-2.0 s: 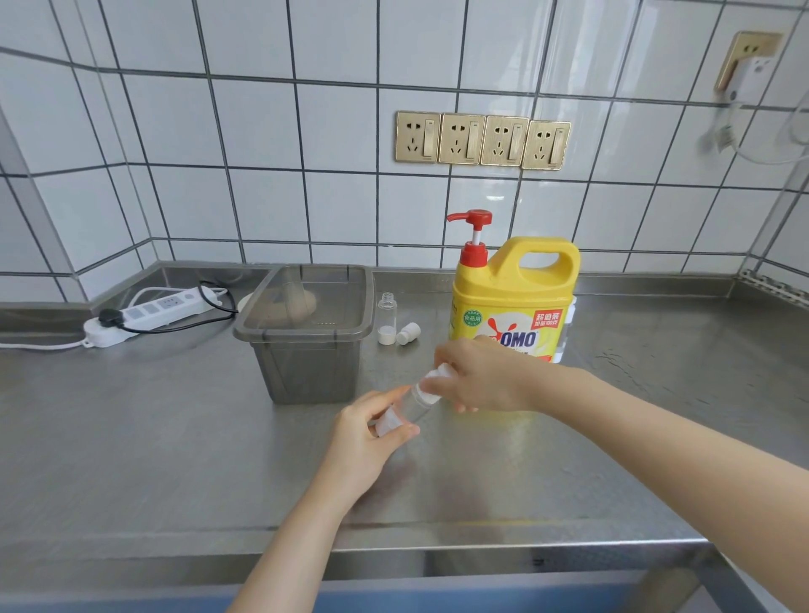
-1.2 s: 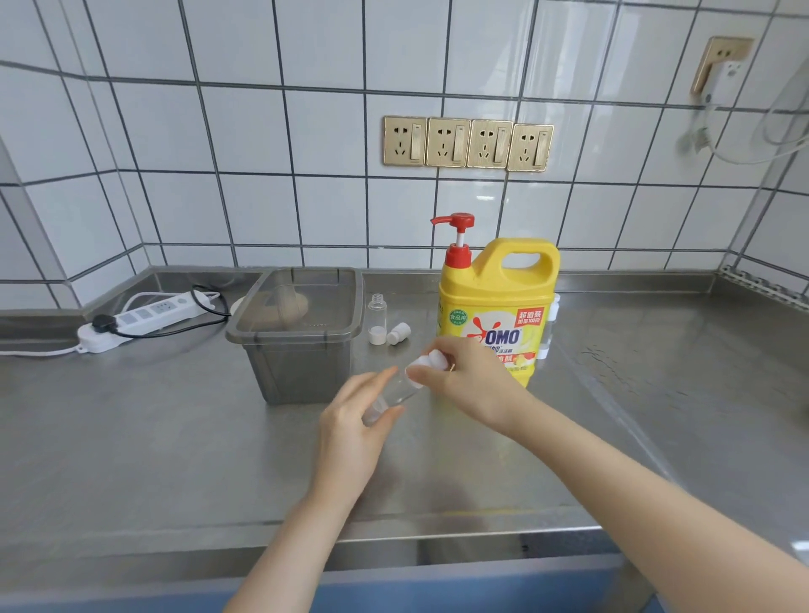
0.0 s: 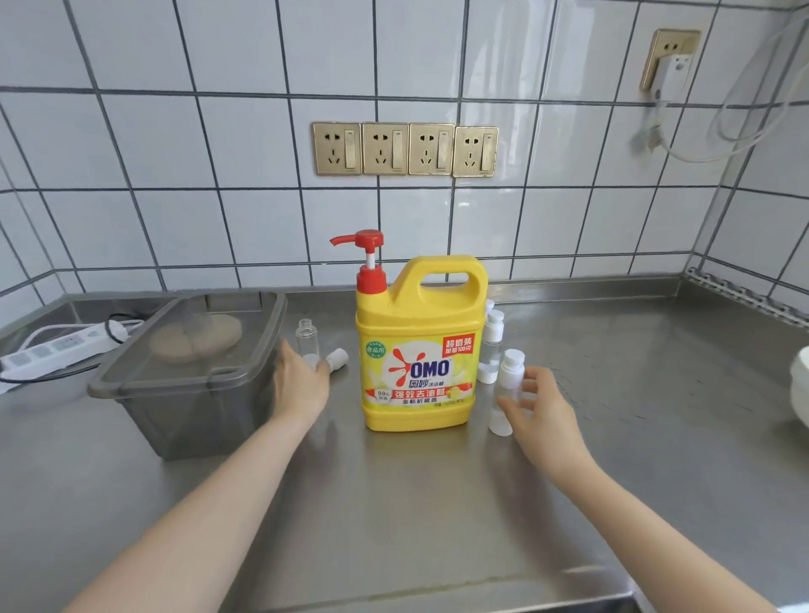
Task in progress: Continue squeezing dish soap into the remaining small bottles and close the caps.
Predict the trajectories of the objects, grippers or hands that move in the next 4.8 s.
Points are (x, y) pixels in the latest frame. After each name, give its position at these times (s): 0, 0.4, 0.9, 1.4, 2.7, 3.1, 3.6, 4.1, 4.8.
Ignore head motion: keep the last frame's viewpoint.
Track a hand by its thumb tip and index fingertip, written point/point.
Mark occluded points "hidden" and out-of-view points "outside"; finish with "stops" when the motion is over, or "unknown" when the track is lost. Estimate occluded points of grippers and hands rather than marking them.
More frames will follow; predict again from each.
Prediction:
small clear bottle: (507, 394) (500, 359) (485, 360) stops
small clear bottle: (307, 344) (307, 344) (305, 335) (320, 378) (305, 259) (305, 256) (313, 254) (303, 261) (300, 267)
left hand: (323, 359)/(279, 339) (323, 346)/(283, 335) (310, 344)/(299, 337) (332, 385)/(321, 369) (309, 269)/(287, 229) (283, 254)/(280, 249) (266, 248)/(269, 235) (272, 256)/(272, 239) (293, 292)/(273, 260)
right hand: (502, 396)/(513, 377) (495, 365)/(510, 356) (512, 376)/(523, 368) (466, 360)/(454, 353) (378, 218)/(359, 226) (359, 197)/(350, 220) (354, 224)/(362, 228) (366, 240)/(368, 239) (354, 214)/(357, 221)

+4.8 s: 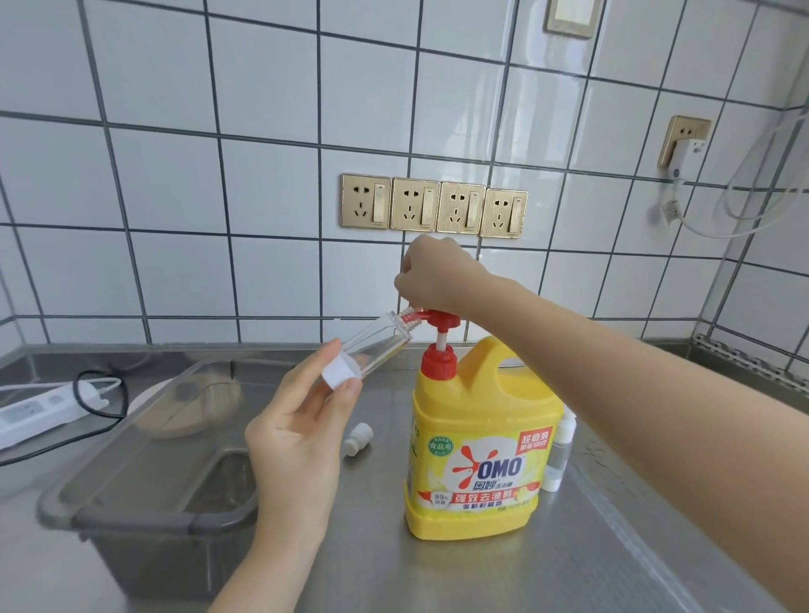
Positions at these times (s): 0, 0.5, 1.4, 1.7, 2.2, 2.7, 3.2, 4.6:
small clear bottle: (367, 350) (369, 354) (369, 346) (371, 352) (368, 366) (370, 354) (367, 365) (366, 368)
left hand: (353, 379)/(337, 343) (352, 384)/(343, 349) (349, 382)/(339, 341) (354, 385)/(341, 349) (360, 393)/(343, 359) (356, 387)/(336, 339) (359, 393)/(342, 363) (366, 395)/(350, 359)
right hand: (407, 280)/(409, 287) (404, 295)/(409, 301) (392, 289)/(394, 293) (404, 300)/(412, 308) (402, 313)/(409, 312) (399, 293)/(400, 304) (402, 301)/(405, 307) (402, 300)/(409, 304)

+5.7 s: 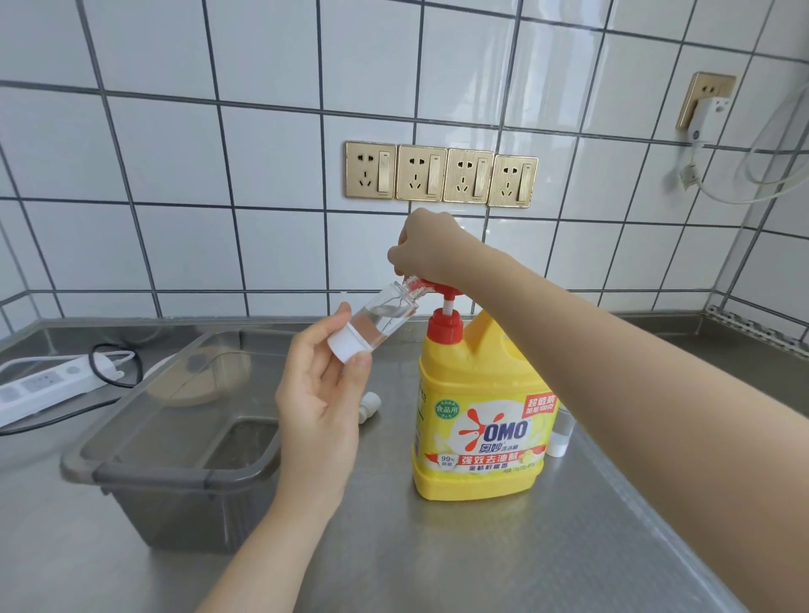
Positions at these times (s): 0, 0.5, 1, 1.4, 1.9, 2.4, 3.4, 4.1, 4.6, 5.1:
small clear bottle: (374, 321) (373, 335) (376, 317) (374, 322) (376, 336) (379, 324) (381, 336) (397, 344) (369, 371) (333, 505)
left hand: (366, 352)/(351, 315) (366, 363)/(352, 325) (363, 353)/(353, 311) (366, 354)/(352, 316) (373, 364)/(355, 337) (373, 355)/(357, 321) (384, 366)/(368, 323) (411, 373)/(398, 350) (390, 408)/(367, 383) (364, 573)/(327, 508)
right hand: (408, 254)/(405, 266) (411, 277)/(418, 277) (407, 253)/(410, 261) (411, 254)/(412, 267) (407, 276)/(416, 278) (403, 260)/(405, 276) (408, 270)/(411, 282) (404, 252)/(405, 262) (387, 185)/(390, 222) (386, 375)/(394, 399)

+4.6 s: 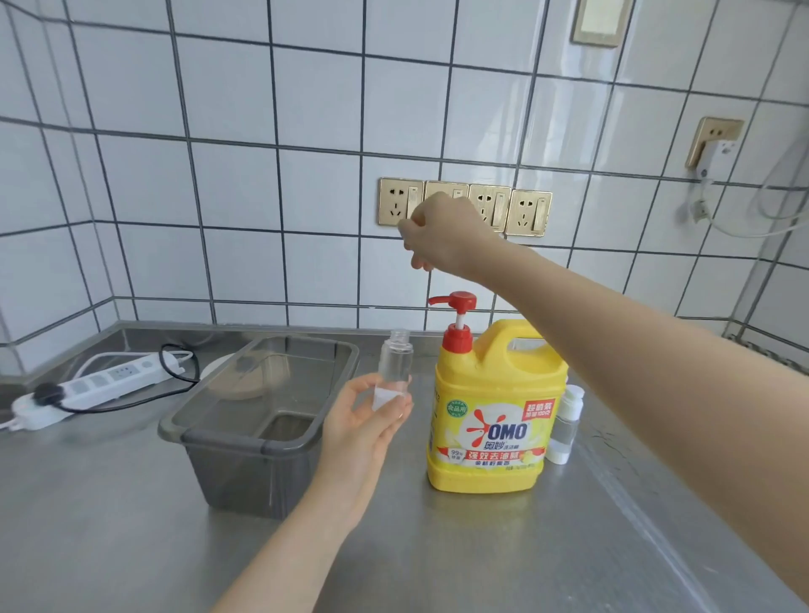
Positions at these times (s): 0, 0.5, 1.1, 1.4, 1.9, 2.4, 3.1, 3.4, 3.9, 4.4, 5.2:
small clear bottle: (393, 372) (362, 468) (349, 475) (350, 477) (355, 476) (380, 500) (389, 514) (388, 515) (389, 512) (391, 513) (362, 492)
white pump cap: (393, 407) (393, 407) hidden hidden hidden (459, 460) (421, 479) (416, 484) (418, 480) (424, 483) (394, 446)
left hand: (409, 402)/(391, 382) (385, 522)/(356, 478) (359, 524)/(339, 485) (354, 521)/(337, 484) (358, 523)/(338, 489) (381, 551)/(361, 516) (388, 563)/(365, 526) (389, 565)/(364, 527) (388, 566)/(365, 528) (388, 567)/(369, 527) (364, 534)/(335, 519)
right hand: (414, 224)/(415, 252) (407, 373)/(412, 394) (384, 427)/(376, 400) (379, 423)/(384, 407) (404, 451)/(378, 434) (449, 466)/(442, 433) (397, 450)/(423, 479) (395, 457)/(421, 473) (408, 483)/(422, 477) (407, 488)/(408, 471) (362, 462)/(384, 481)

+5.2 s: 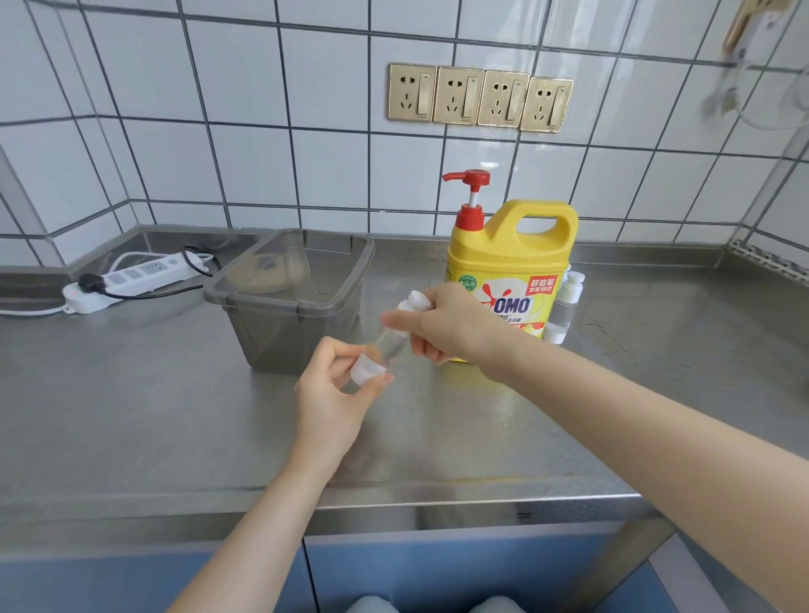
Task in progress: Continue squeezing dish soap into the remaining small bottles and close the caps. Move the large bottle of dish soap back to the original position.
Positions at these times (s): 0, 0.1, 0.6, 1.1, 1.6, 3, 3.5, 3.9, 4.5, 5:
large yellow dish soap bottle: (507, 286) (507, 286) (507, 286) (507, 286) (507, 286) (491, 278) (467, 243) (450, 231) (441, 232) (440, 200)
small clear bottle: (384, 346) (385, 339) (517, 357) (597, 345) (580, 328) stops
white pump cap: (412, 307) (400, 302) (519, 314) (601, 311) (586, 303) stops
left hand: (387, 377)/(363, 364) (392, 377)/(366, 364) (520, 390)/(519, 372) (450, 308)/(435, 298) (477, 303)/(450, 284) (490, 311)/(448, 253) (471, 262)/(439, 225) (452, 242)/(430, 207) (437, 236)/(423, 197) (405, 222)/(400, 221)
right hand: (385, 316)/(404, 332) (388, 329)/(394, 323) (508, 345)/(511, 336) (587, 335)/(593, 324) (573, 327)/(585, 316) (522, 208)/(505, 191) (491, 182)/(475, 166) (472, 182)/(458, 168) (455, 180)/(452, 170) (451, 154)/(440, 142)

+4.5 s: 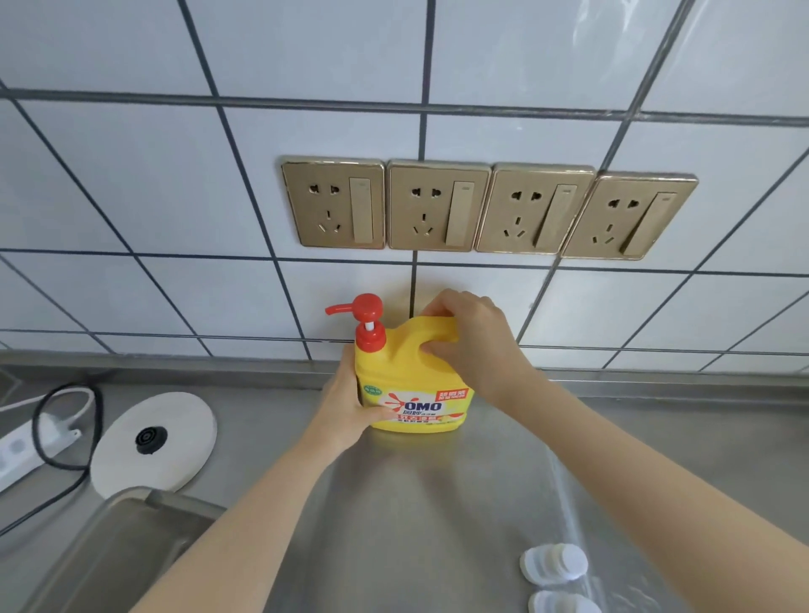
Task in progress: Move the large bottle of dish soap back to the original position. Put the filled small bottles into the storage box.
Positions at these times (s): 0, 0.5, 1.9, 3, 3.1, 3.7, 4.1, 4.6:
large yellow dish soap bottle: (413, 379) (398, 388) (416, 382) stops
gray translucent storage box: (114, 556) (114, 556) outside outside stops
small clear bottle: (552, 564) (552, 564) (552, 564) (552, 564) (562, 570) (546, 483) outside outside
small clear bottle: (562, 604) (562, 604) (562, 604) (562, 604) (566, 611) (632, 547) outside outside
left hand: (399, 410)/(379, 345) (332, 441)/(329, 419) outside (545, 566)/(562, 519) (552, 569)/(565, 548) (544, 459)/(539, 444) outside/(382, 597) outside/(387, 611)
right hand: (428, 342)/(426, 317) (399, 379)/(385, 335) outside outside/(575, 607) (579, 605)/(578, 601) (665, 519)/(657, 532) outside outside

